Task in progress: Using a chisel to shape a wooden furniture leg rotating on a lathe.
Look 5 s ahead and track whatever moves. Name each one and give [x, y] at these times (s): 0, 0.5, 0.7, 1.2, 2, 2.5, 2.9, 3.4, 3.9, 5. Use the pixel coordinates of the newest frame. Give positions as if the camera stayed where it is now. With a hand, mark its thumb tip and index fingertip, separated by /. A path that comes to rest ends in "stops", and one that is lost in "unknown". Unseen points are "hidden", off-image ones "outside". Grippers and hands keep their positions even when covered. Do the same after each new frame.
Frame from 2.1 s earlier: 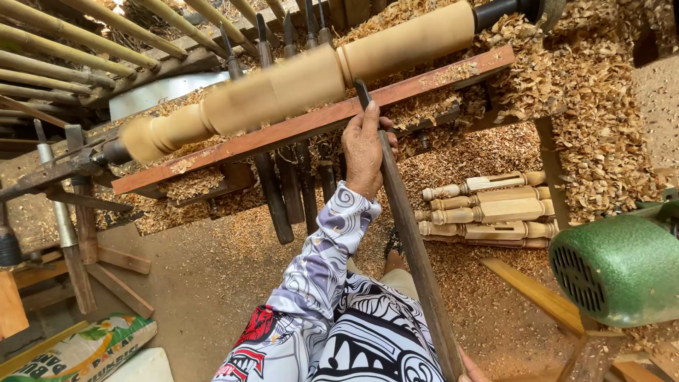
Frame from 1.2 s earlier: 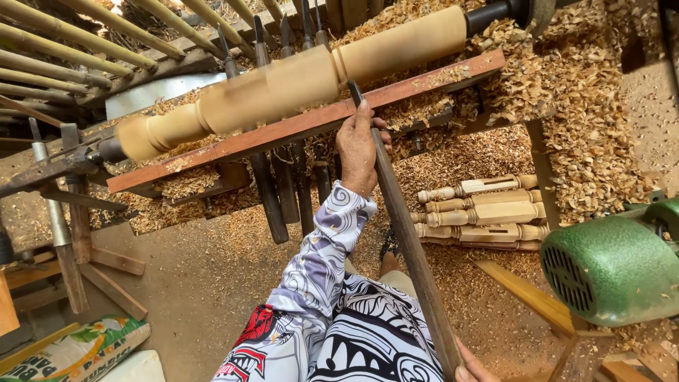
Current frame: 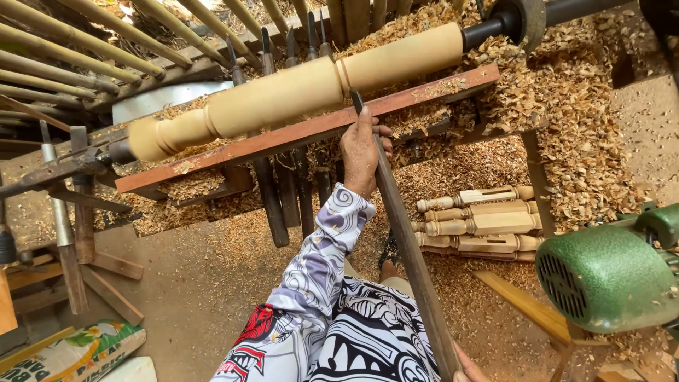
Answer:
long chisel with dark wooden handle: [404, 239] [407, 239] [424, 239] [412, 245] [410, 240] stops
left hand: [364, 110]/[378, 122] [359, 116]/[376, 117] [389, 114]/[403, 118] [378, 117]/[385, 119] [372, 108]/[382, 119] [370, 110]/[381, 119] [378, 108]/[388, 123] [377, 108]/[386, 123] [365, 111]/[383, 118] [368, 110]/[384, 118]
right hand: [455, 369]/[449, 339] [445, 359]/[450, 329] [451, 361]/[457, 331] [449, 366]/[450, 335] [447, 371]/[446, 338] [445, 368]/[445, 335] [452, 370]/[447, 339] [450, 372]/[446, 340] [443, 368]/[450, 337] [445, 369]/[446, 337]

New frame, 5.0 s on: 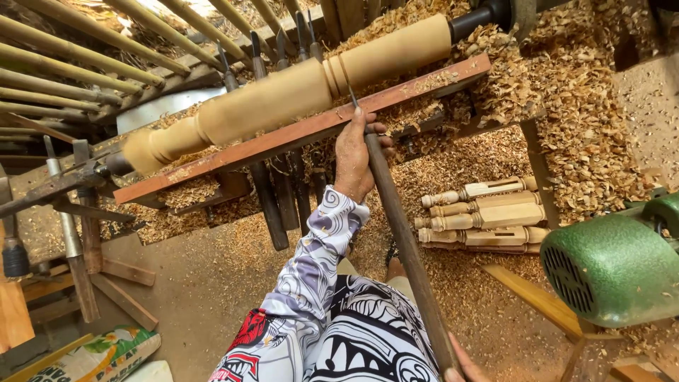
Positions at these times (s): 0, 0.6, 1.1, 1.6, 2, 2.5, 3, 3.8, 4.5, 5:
left hand: [357, 111]/[374, 118] [370, 106]/[381, 119] [366, 106]/[378, 115] [365, 105]/[377, 116] [357, 107]/[374, 115] [355, 104]/[375, 114] [361, 102]/[376, 116] [349, 112]/[371, 116] stops

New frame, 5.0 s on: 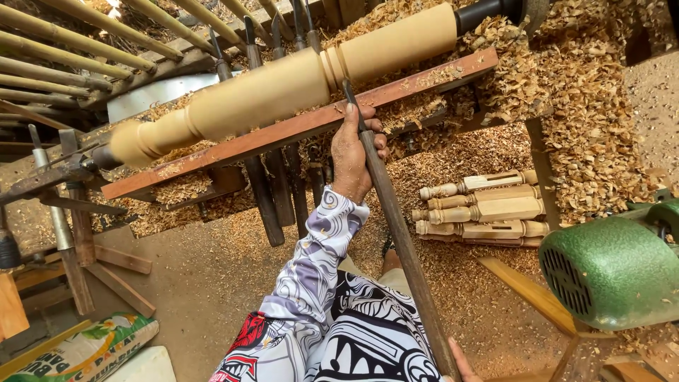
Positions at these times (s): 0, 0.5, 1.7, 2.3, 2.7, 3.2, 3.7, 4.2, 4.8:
long chisel with dark wooden handle: [400, 233] [400, 234] [404, 232] [411, 234] [410, 235] [473, 232] [498, 220] [489, 222] [491, 219]
left hand: [348, 107]/[370, 114] [347, 106]/[372, 115] [359, 98]/[373, 111] [351, 98]/[371, 111] [365, 93]/[378, 109] [449, 95]/[458, 100] [476, 84]/[477, 92] [468, 86]/[464, 82] [469, 81]/[467, 81]

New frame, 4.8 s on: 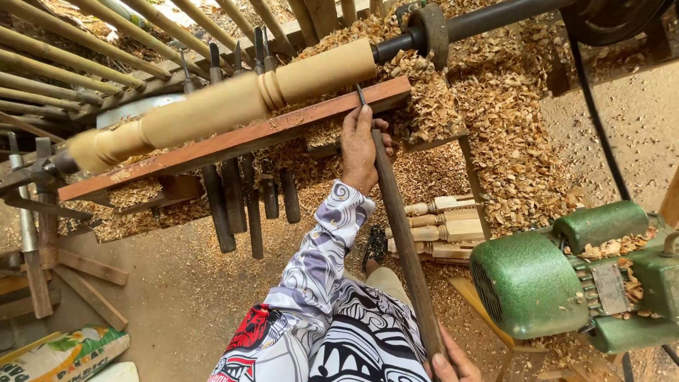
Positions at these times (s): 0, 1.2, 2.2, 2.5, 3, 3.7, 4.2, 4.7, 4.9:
right hand: [435, 357]/[441, 327] [439, 355]/[444, 326] [441, 359]/[448, 330] [438, 349]/[446, 322] [446, 351]/[445, 328] [448, 353]/[446, 329] [449, 350]/[446, 324] [458, 351]/[466, 321] [458, 353]/[464, 321]

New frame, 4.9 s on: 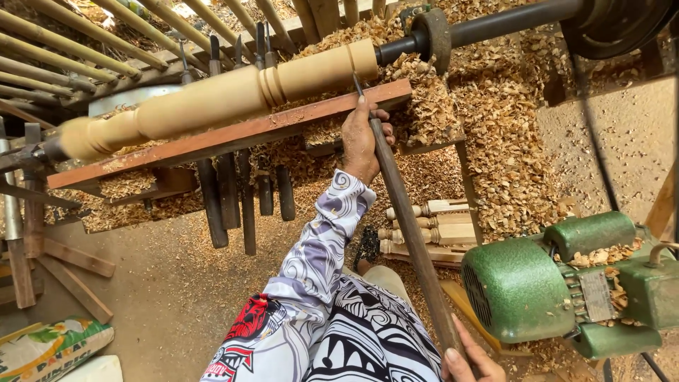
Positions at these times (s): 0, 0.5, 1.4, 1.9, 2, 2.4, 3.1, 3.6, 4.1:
long chisel with dark wooden handle: [410, 225] [404, 231] [219, 259] [75, 217] [48, 210] [10, 195] [40, 204] stops
chisel with silver metal sleeve and wooden grip: [12, 212] [12, 212] [12, 212] [12, 212] [12, 212] [12, 212] outside outside [59, 267]
left hand: [360, 98]/[374, 107] [370, 98]/[382, 113] [180, 224]/[199, 225] [114, 193]/[126, 195] [96, 185]/[94, 184] [58, 178]/[54, 176] [63, 192]/[48, 194] unknown
right hand: [449, 352]/[456, 321] [447, 352]/[442, 323] [301, 302]/[311, 276] [197, 268]/[208, 249] [224, 265]/[238, 250] [285, 265]/[305, 253] [268, 277]/[286, 267] [248, 264]/[259, 246] [183, 281]/[182, 243]

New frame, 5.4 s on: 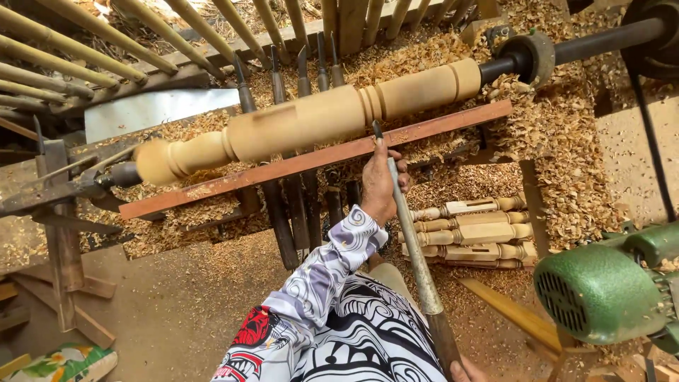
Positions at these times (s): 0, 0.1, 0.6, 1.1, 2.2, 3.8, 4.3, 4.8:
left hand: [376, 140]/[397, 156] [374, 140]/[396, 156] [373, 133]/[395, 156] [373, 134]/[393, 157] [366, 134]/[390, 156] [363, 135]/[388, 154] [366, 137]/[395, 153] [365, 143]/[390, 155]

